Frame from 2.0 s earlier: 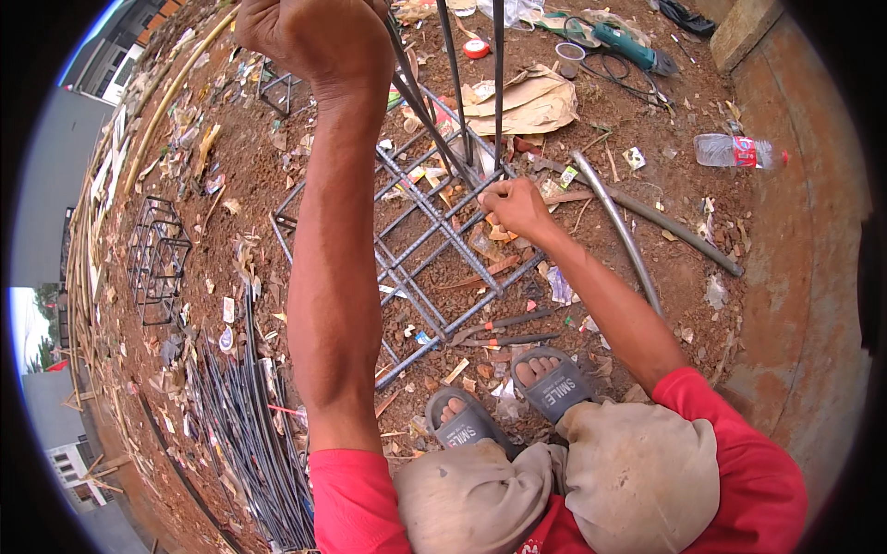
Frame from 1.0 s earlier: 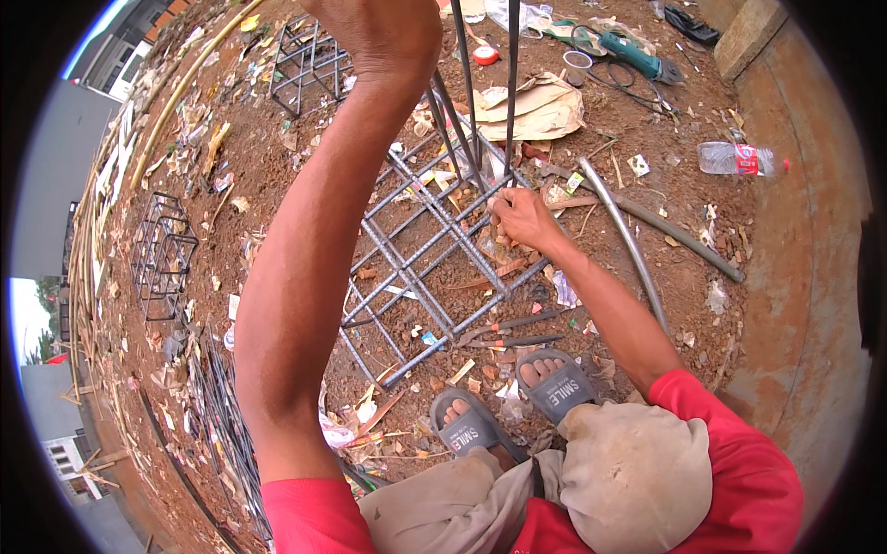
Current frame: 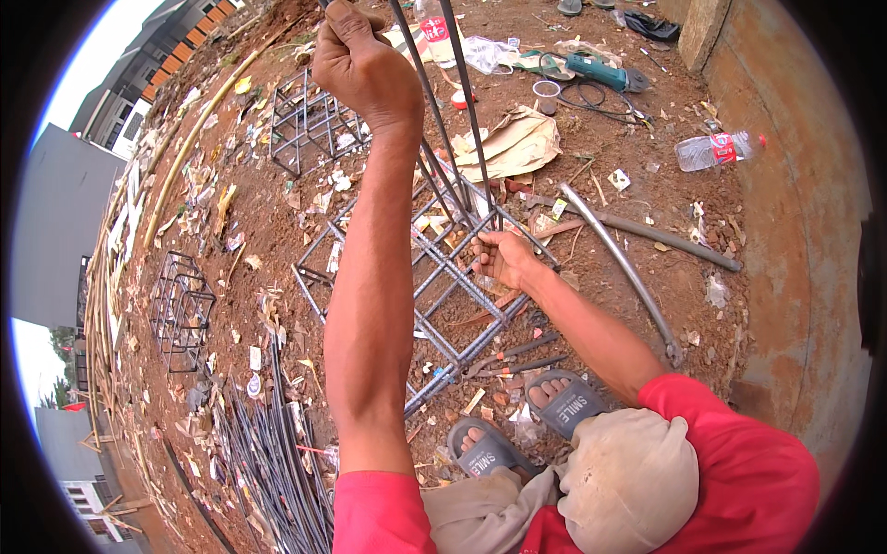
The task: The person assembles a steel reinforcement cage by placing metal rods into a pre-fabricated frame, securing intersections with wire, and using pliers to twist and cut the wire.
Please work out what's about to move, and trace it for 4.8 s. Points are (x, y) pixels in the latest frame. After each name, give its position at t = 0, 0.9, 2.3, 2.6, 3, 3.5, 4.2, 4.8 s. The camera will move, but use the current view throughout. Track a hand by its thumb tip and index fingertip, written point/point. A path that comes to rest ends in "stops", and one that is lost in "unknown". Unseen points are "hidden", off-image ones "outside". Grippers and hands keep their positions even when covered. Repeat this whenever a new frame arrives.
pliers with black and orange handles: (507, 361) (507, 361) (507, 361) (507, 361) (524, 373) (565, 270) (546, 255) (535, 243)
bunch of long steel rods: (438, 108) (438, 110) (441, 184) (437, 187) (437, 185) (442, 190) (458, 156) (452, 145)
left hand: (326, 7)/(377, 31) (332, 4)/(381, 35) outside/(394, 15) outside/(391, 18) outside/(390, 19) outside/(391, 26) outside outside/(395, 6)
right hand: (482, 235)/(476, 243) (483, 238)/(479, 238) (523, 398)/(520, 389) (531, 374)/(518, 357) (548, 379)/(543, 367) (613, 288)/(587, 276) (583, 275)/(566, 275) (566, 259)/(571, 259)

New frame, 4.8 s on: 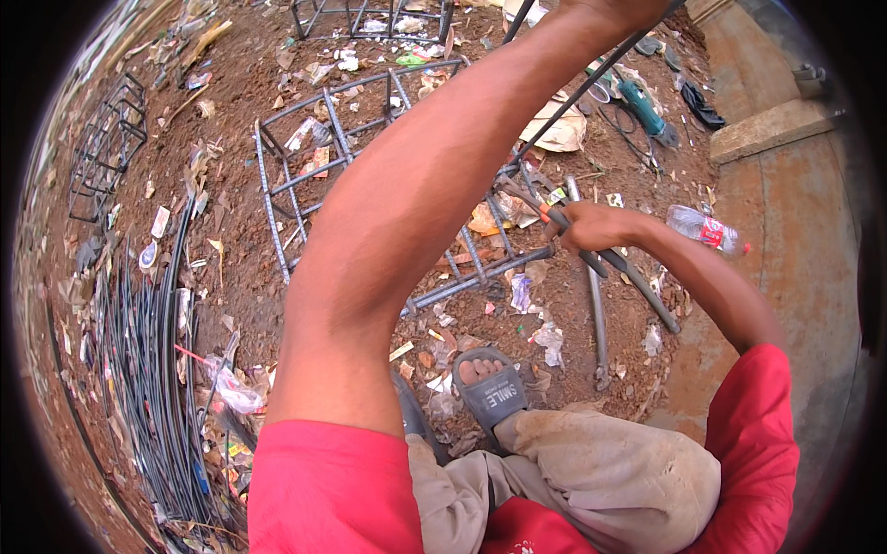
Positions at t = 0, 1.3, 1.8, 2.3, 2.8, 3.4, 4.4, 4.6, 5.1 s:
pliers with black and orange handles: (552, 216) (555, 216) (542, 235) (557, 222) (554, 237) (548, 224) (551, 207) stops
bunch of long steel rods: (589, 80) (523, 25) (607, 79) (617, 78) (627, 74) (617, 80) (603, 77) (645, 5) (618, 39)
right hand: (568, 246)/(569, 249) (585, 254)/(599, 217) (582, 245)/(545, 271) (581, 267)/(598, 230) (577, 264)/(559, 278) (575, 264)/(584, 250) (587, 232)/(587, 212) stops

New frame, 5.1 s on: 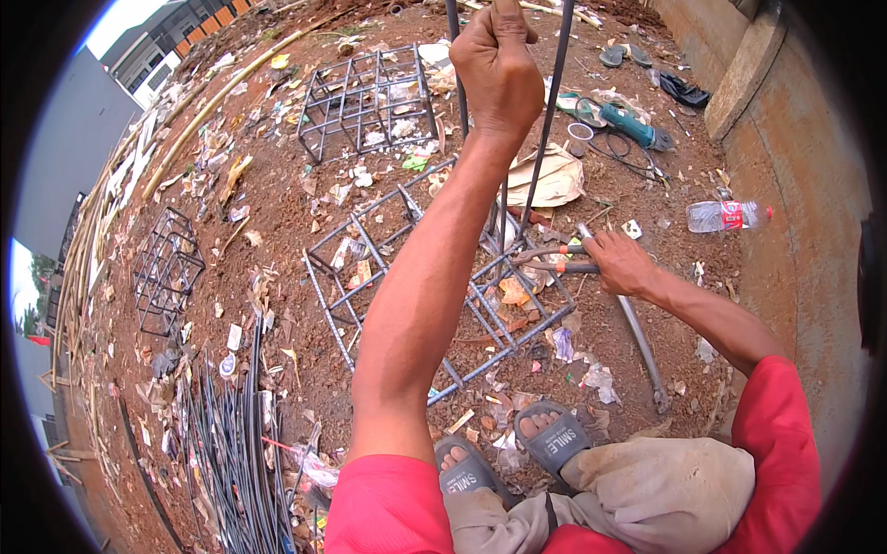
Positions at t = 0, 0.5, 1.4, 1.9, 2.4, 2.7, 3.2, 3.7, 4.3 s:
pliers with black and orange handles: (561, 259) (553, 272) (551, 294) (551, 287) (540, 300) (573, 285) (605, 205) (613, 223) (614, 367)
bunch of long steel rods: (520, 111) (515, 138) (521, 134) (514, 140) (516, 139) (517, 131) (506, 59) (504, 62) (510, 94)
left hand: outside/(526, 29) outside/(508, 36) outside/(540, 29) outside/(537, 26) (541, 1)/(537, 29) (561, 20)/(536, 18) (547, 120)/(556, 120) (553, 153)/(554, 134) (570, 151)/(548, 142)
right hand: (601, 265)/(593, 250) (593, 297)/(588, 287) (575, 331)/(559, 317) (576, 329)/(578, 318) (561, 321)/(543, 342) (619, 332)/(579, 349) (633, 305)/(575, 305) (655, 292)/(587, 221) (624, 397)/(620, 387)

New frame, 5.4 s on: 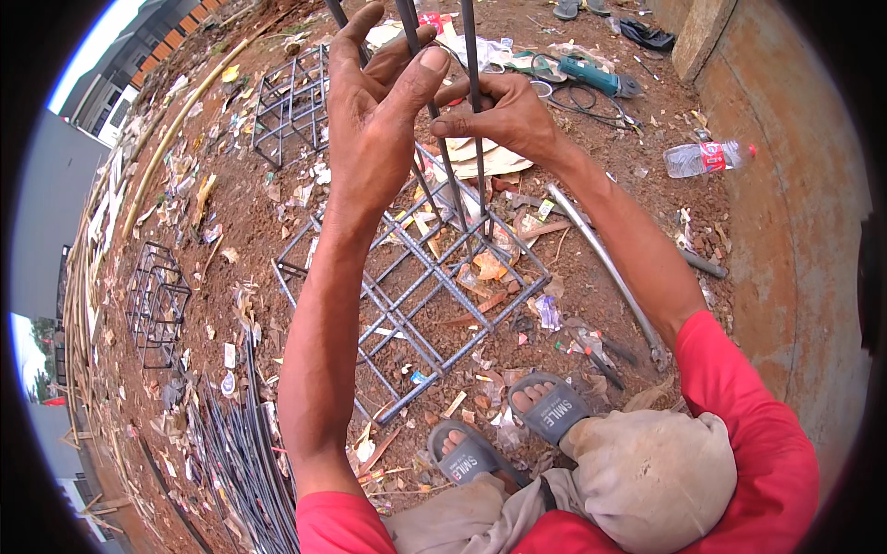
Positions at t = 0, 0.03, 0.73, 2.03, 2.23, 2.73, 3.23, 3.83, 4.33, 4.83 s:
rectangular rebar cage frame: (409, 284) (409, 284) (409, 284) (356, 351) (365, 346) (377, 339) (368, 332) (372, 331) (376, 331) (384, 336)
bunch of long steel rods: (437, 104) (438, 102) (419, 112) (411, 153) (422, 151) (410, 149) (402, 133) (414, 152) (409, 150) (427, 171)
short piece of tie wire: (456, 58) (458, 56) (440, 48) (429, 87) (427, 86) (423, 86) (425, 85) (428, 85) (428, 87) hidden
left hand: (433, 53)/(388, 17) (433, 53)/(387, 17) (497, 395)/(477, 365) (314, 377)/(344, 379) (353, 354)/(372, 343) (432, 406)/(410, 386) (443, 358)/(433, 340) stops
right hand: (434, 131)/(434, 104) (433, 127)/(431, 102) (399, 113)/(410, 109) (331, 55)/(347, 58) (340, 57)/(357, 59) (344, 58)/(363, 59) (344, 62)/(362, 64) (346, 61)/(360, 62) (383, 42)/(389, 49) (562, 323)/(556, 311)

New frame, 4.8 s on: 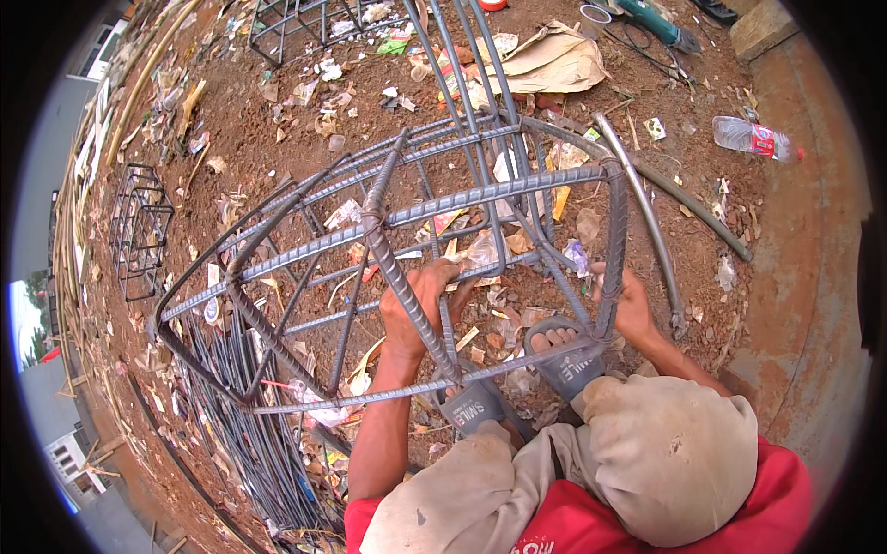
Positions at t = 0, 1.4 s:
rectangular rebar cage frame: (395, 263) (368, 192)
bunch of long steel rods: (468, 69) (433, 40)
left hand: (458, 286)/(447, 273) (452, 245)/(430, 207)
right hand: (597, 270)/(591, 254) (476, 203)/(460, 219)

